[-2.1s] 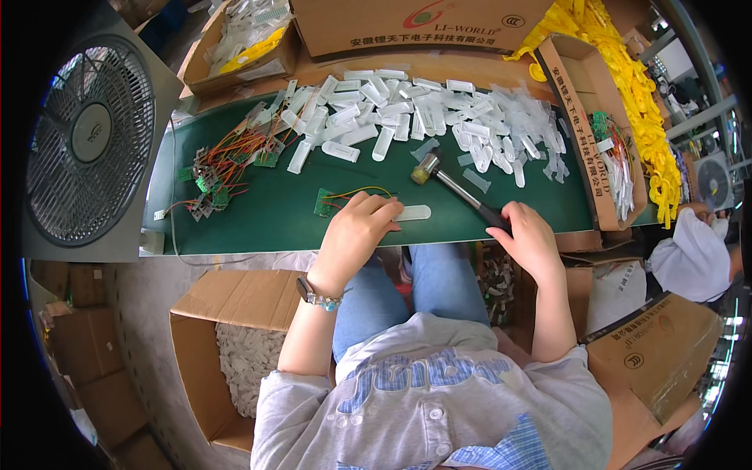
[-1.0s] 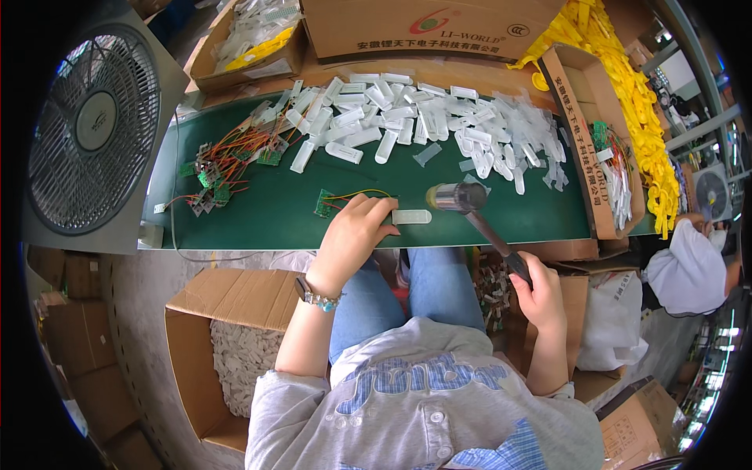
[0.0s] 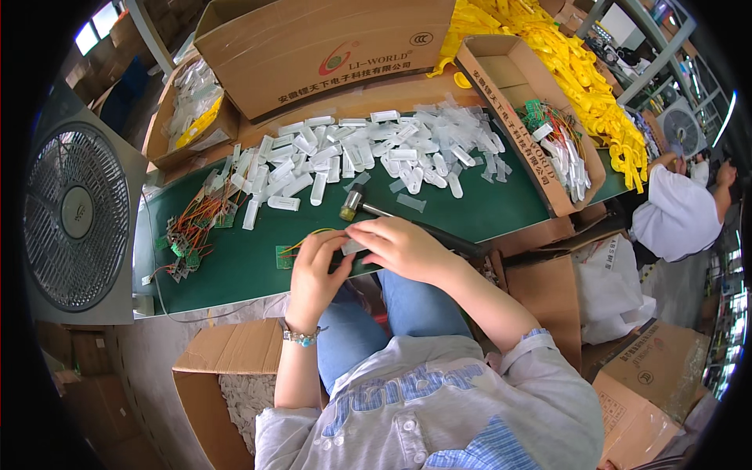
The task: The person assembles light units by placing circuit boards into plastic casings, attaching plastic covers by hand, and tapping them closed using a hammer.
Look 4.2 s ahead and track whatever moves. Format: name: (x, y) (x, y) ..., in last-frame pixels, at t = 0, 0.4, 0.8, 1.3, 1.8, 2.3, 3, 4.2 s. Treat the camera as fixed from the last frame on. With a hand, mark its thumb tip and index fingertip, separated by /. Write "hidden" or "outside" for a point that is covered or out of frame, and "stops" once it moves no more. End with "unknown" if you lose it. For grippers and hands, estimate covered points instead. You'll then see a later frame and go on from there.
white light unit with wired circuit board: (351, 246) (415, 114) (573, 148) hidden hidden hidden hidden hidden
circuit board with wires: hidden hidden hidden (260, 165) (244, 163) (226, 151) (208, 200) (263, 252)
white plastic casing: hidden hidden hidden hidden hidden hidden (297, 153) (341, 242)
left hand: (344, 256)/(341, 240) (348, 265)/(327, 250) outside (417, 384)/(410, 382) (296, 292)/(294, 290) (218, 154)/(229, 153) (209, 206)/(209, 200) (320, 254)/(317, 254)
right hand: (365, 261)/(354, 234) (440, 127)/(436, 107) (568, 140)/(574, 133) (273, 149)/(268, 147) (246, 147)/(246, 144) (236, 139)/(231, 136) (299, 155)/(299, 149) (358, 256)/(344, 234)

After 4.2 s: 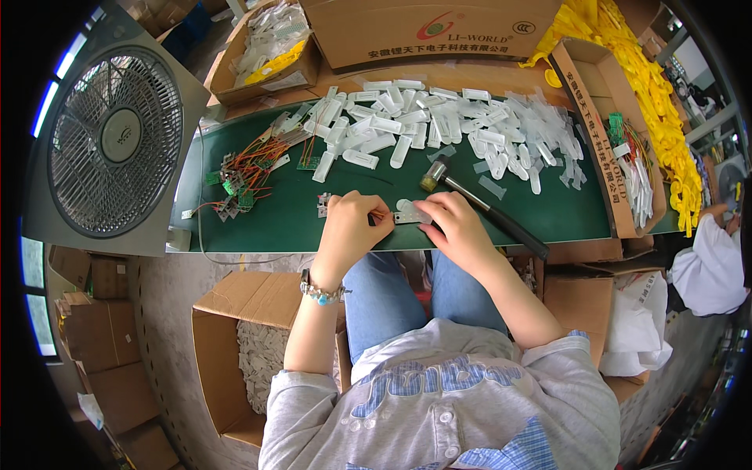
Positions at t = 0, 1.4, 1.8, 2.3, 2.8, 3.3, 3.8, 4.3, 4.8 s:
circuit board with wires: (325, 206) (334, 207) (334, 205) (333, 218) (323, 217) (324, 217) (331, 199) (341, 188) (341, 191)
left hand: (386, 219)/(383, 219) (399, 219)/(395, 219) (397, 217)/(394, 217) (396, 223)/(398, 217) (384, 223)/(386, 215) (383, 232)/(384, 227) (391, 221)/(389, 202) (395, 226)/(399, 205) (396, 225)/(402, 206)
right hand: (425, 229)/(417, 204) (439, 226)/(421, 201) (442, 231)/(419, 219) (434, 234)/(418, 220) (422, 235)/(408, 216) (419, 234)/(407, 214) (427, 228)/(406, 215) stops

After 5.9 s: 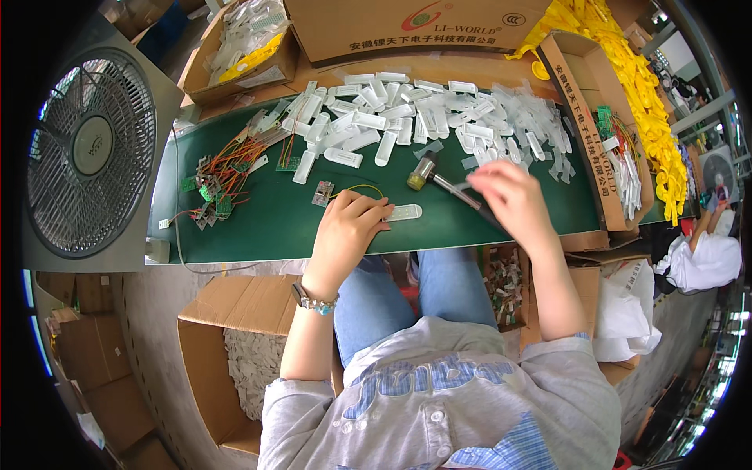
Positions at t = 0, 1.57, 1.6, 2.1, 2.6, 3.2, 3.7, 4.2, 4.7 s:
black-handled hammer: (470, 201) (470, 201) (470, 201) (469, 200) (469, 223) (465, 218) (466, 192) stops
circuit board with wires: (324, 194) (326, 200) (326, 200) (323, 198) (325, 197) (324, 197) (327, 197) (332, 197) (609, 121)
white plastic casing: (403, 213) (400, 218) (399, 218) (402, 215) (403, 215) (402, 214) (405, 212) (405, 221) (618, 107)
clear plastic cover: (463, 186) (400, 217) (399, 217) (402, 215) (403, 215) (402, 214) (405, 212) (405, 221) (618, 107)
left hand: (387, 225)/(389, 208) (387, 229)/(388, 213) (387, 228)/(388, 213) (388, 226)/(389, 209) (388, 226)/(391, 209) (390, 227)/(382, 202) (391, 227)/(387, 200) (389, 228)/(391, 211) (375, 211)/(368, 177)
right hand: (485, 184)/(480, 175) (414, 228)/(405, 217) (414, 228)/(405, 217) (468, 219)/(475, 193) (505, 269)/(509, 243) (505, 262)/(509, 238) (493, 235)/(499, 213) (407, 231)/(410, 214) (616, 119)/(618, 102)

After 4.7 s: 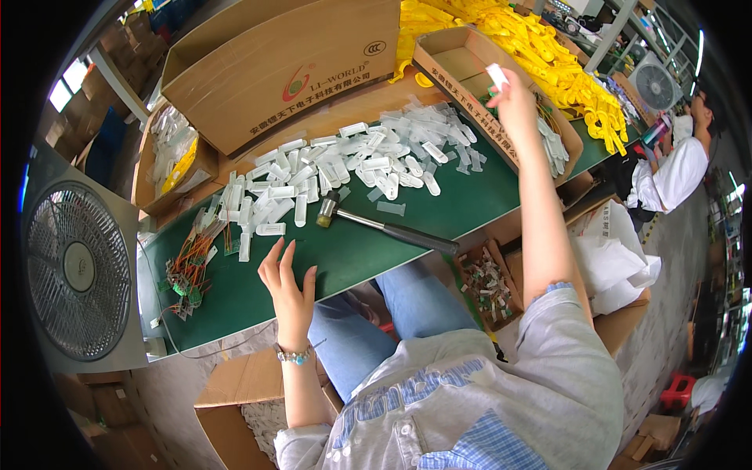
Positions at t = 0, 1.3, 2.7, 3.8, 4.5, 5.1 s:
circuit board with wires: hidden (230, 245) (253, 288) (264, 286) stops
white plastic casing: hidden (354, 264) (346, 268) (336, 269) (328, 269) (329, 267)
left hand: (310, 267)/(290, 242) (265, 253)/(260, 240) (303, 278)/(301, 276) (320, 286)/(319, 280) (317, 288)/(313, 280) (321, 286)/(316, 267)
right hand: (499, 89)/(496, 72) (355, 265)/(357, 258) (362, 271)/(337, 244) (353, 279)/(338, 271) (346, 275)/(330, 270) (343, 275)/(329, 272)

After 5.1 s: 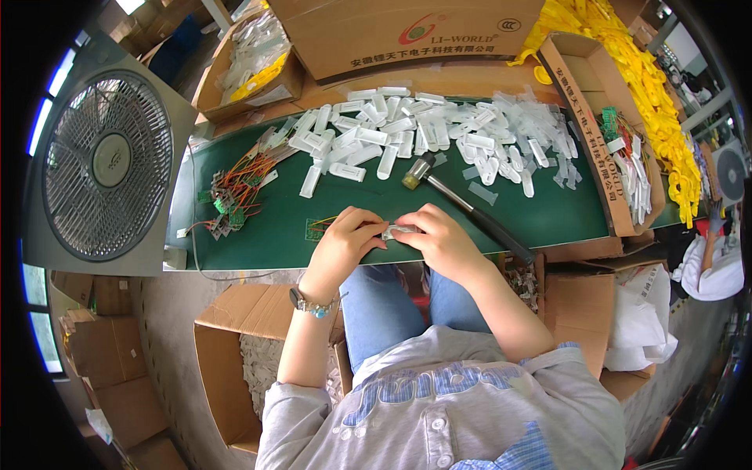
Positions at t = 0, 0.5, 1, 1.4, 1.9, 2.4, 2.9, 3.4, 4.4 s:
clear plastic cover: hidden hidden hidden (547, 133) (534, 149) (445, 222) (445, 230) (397, 231) (397, 232)
right hand: (409, 243)/(396, 235) (404, 244)/(392, 236) (538, 135)/(539, 128) (544, 134)/(548, 134) (539, 138)/(539, 141) (452, 244)/(442, 222) (464, 229)/(450, 219) (415, 241)/(401, 228) (414, 241)/(404, 228)

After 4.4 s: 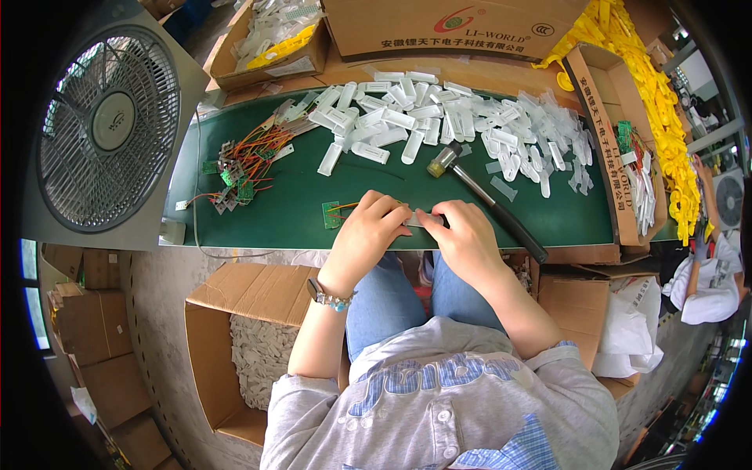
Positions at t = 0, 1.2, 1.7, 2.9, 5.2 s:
black-handled hammer: (488, 201) (477, 237) (469, 229) (544, 252) (544, 252)
right hand: (431, 229)/(422, 215) (521, 277)/(520, 247) (508, 273)/(508, 244) outside unknown

